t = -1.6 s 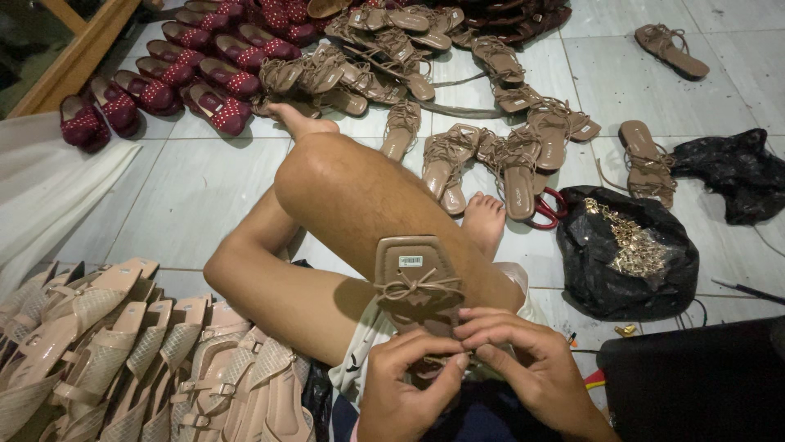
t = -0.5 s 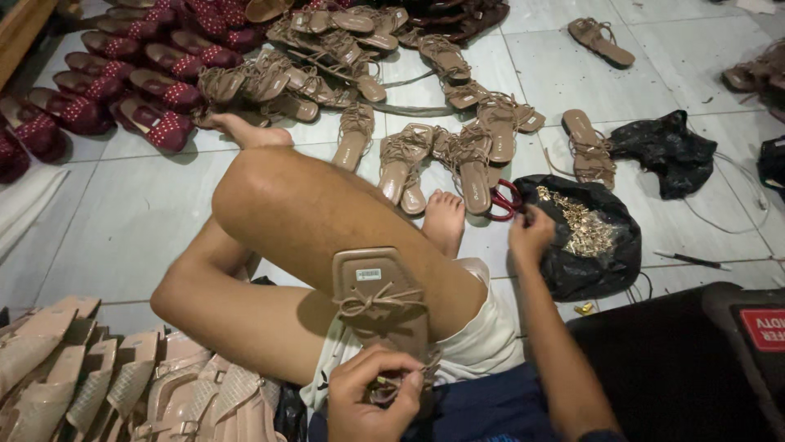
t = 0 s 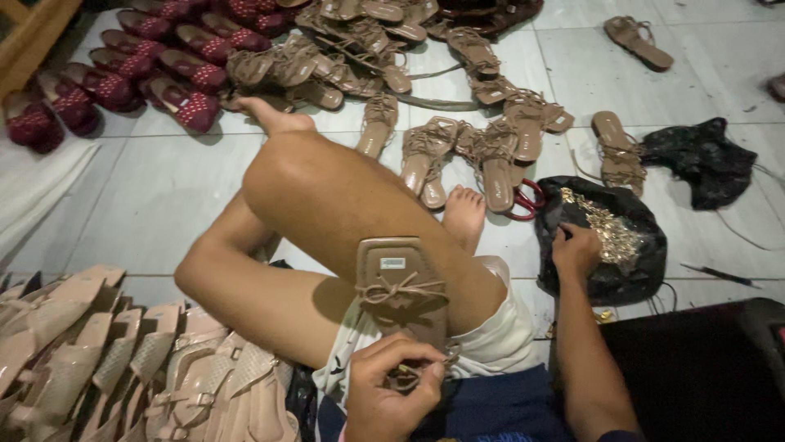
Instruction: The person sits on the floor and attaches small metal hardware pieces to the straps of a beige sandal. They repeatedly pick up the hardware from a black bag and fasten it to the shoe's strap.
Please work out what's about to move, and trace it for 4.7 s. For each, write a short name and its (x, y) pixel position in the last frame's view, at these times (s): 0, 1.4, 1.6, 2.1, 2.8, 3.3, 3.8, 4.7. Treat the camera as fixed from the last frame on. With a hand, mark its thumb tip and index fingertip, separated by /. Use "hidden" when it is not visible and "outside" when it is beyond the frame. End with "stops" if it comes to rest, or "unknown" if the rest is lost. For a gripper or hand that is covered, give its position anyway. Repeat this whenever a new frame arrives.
left hand: (436, 368)/(435, 357) (441, 360)/(440, 354) (442, 359)/(441, 346) (442, 356)/(439, 346) (443, 357)/(439, 350) (446, 362)/(443, 352) (447, 363)/(444, 352) (439, 350)/(435, 344)
right hand: (551, 210)/(561, 202) (459, 356)/(456, 339) (458, 351)/(455, 335) (453, 350)/(457, 334) (481, 344)/(483, 331) (465, 347)/(465, 341) (464, 344)/(463, 345) (456, 352)/(467, 343)

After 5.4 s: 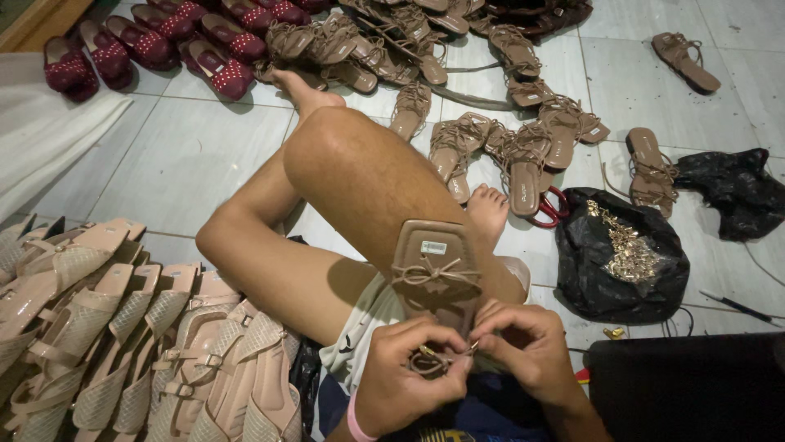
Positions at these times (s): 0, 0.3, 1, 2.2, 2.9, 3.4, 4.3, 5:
left hand: (464, 367)/(457, 349) (465, 360)/(458, 347) (461, 350)/(457, 339) (461, 346)/(455, 337) (465, 361)/(460, 350) (470, 365)/(463, 352) (465, 360)/(460, 348) (460, 351)/(453, 342)

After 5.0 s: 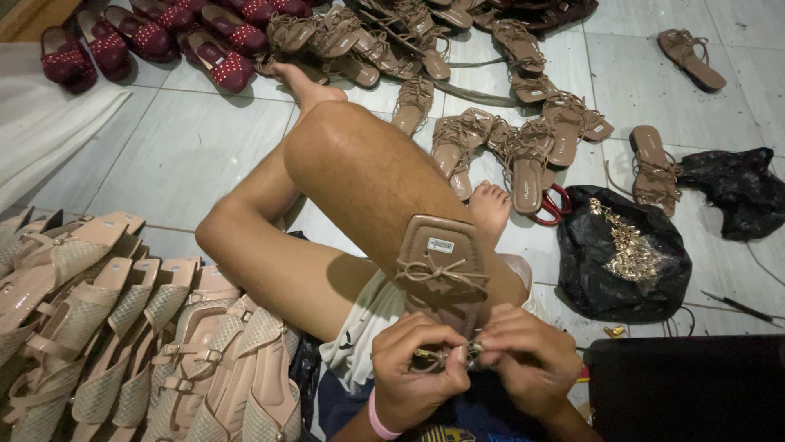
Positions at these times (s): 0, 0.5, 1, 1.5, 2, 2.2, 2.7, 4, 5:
small gold metal strap tip: (476, 349) (475, 349) (477, 354) (482, 354) (490, 364) (494, 368) (495, 362) (481, 354) (478, 355)
left hand: (462, 349)/(455, 340) (459, 352)/(455, 343) (464, 356)/(457, 345) (473, 367)/(465, 353) (470, 368)/(463, 355) (470, 371)/(463, 356) (470, 372)/(463, 359) (465, 367)/(463, 351) (461, 367)/(462, 354)
right hand: (481, 345)/(488, 337) (482, 342)/(491, 342) (480, 350)/(491, 349) (488, 347)/(495, 350) (505, 368)/(505, 356) (506, 373)/(504, 360) (507, 363)/(501, 352) (488, 353)/(484, 350) (480, 353)/(479, 349)

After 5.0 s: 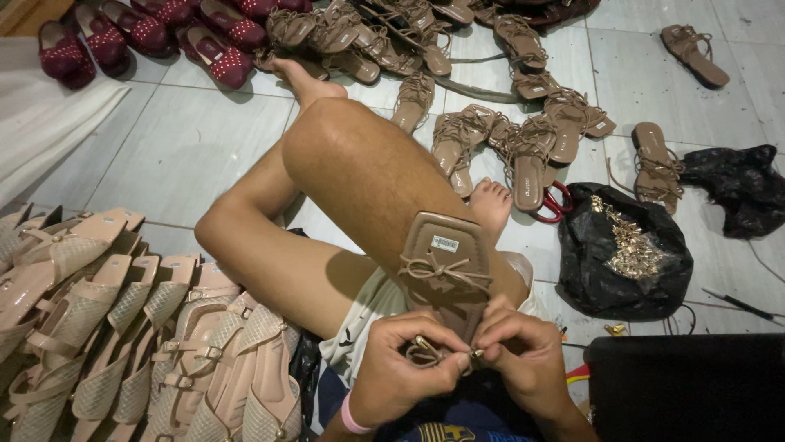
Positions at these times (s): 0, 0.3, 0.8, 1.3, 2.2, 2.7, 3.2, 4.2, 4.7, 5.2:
small gold metal strap tip: (478, 352) (475, 354) (478, 352) (479, 340) (477, 338) (475, 338) (479, 338) (480, 328) stops
left hand: (462, 365)/(462, 352) (465, 363)/(460, 352) (472, 361)/(465, 350) (471, 361)/(463, 344) (469, 365)/(463, 340) (468, 353)/(465, 338) (468, 357)/(462, 335) (470, 350)/(465, 335) (420, 363)/(407, 319) (361, 333)/(362, 308)
right hand: (480, 351)/(480, 347) (478, 351)/(486, 348) (480, 356)/(489, 340) (484, 345)/(489, 335) (481, 341)/(487, 326) (478, 343)/(487, 331) (483, 342)/(481, 332) (480, 335)/(479, 329) (525, 243)/(513, 242) (604, 196)/(629, 182)

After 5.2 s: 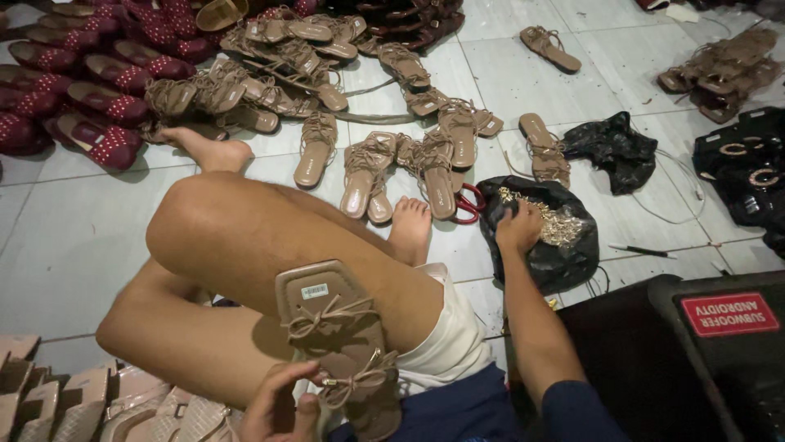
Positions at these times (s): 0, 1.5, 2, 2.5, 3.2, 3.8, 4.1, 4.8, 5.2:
left hand: (311, 391)/(306, 365) (236, 298)/(214, 295) (349, 250)/(331, 233) (424, 228)/(409, 202) (449, 225)/(435, 190) (381, 249)/(362, 217) (365, 266)/(346, 235) (385, 224)/(370, 206) (374, 224)/(361, 211)
right hand: (505, 190)/(521, 172) (499, 195)/(503, 191) (503, 191)/(508, 186) (507, 188)/(514, 186) (519, 175)/(518, 190) (494, 185)/(502, 190) (486, 194)/(494, 199) (418, 243)/(420, 237) (427, 232)/(432, 222)

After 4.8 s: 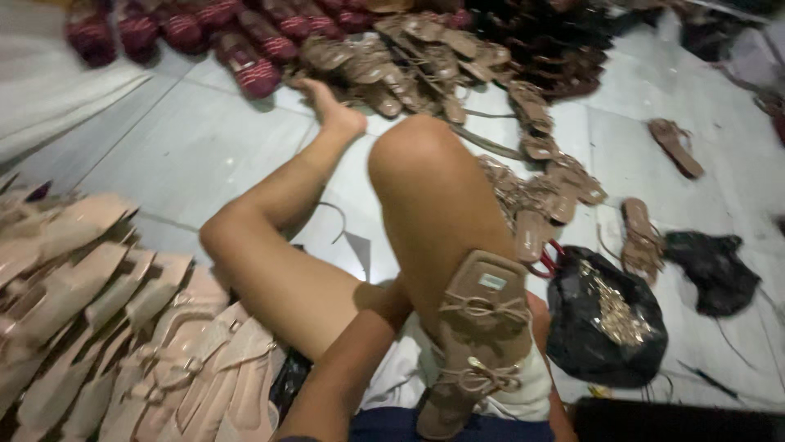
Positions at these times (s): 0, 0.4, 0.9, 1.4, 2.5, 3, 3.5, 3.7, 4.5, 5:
beige sandal with bow straps: (480, 341) (480, 341) (480, 341) (480, 341) (480, 341) (480, 341) (488, 352) (479, 354) stops
small gold metal strap tip: hidden hidden hidden hidden (499, 363) (481, 336) (463, 306) (456, 313) hidden hidden
left hand: (473, 243)/(464, 221) (462, 238)/(452, 222) (442, 227)/(434, 219) (437, 219)/(429, 216) (466, 385)/(474, 366) (457, 407)/(463, 394) (427, 310)/(427, 287) (433, 308)/(437, 290) (445, 316)/(448, 304) (446, 320)/(444, 307)
right hand: (504, 274)/(505, 269) (515, 268)/(522, 261) (515, 272)/(523, 264) (508, 281)/(517, 264) (516, 376)/(567, 319) (480, 409)/(493, 332) (468, 317)/(477, 294) (465, 321)/(469, 304) (463, 322)/(468, 311) (461, 325)/(463, 316)

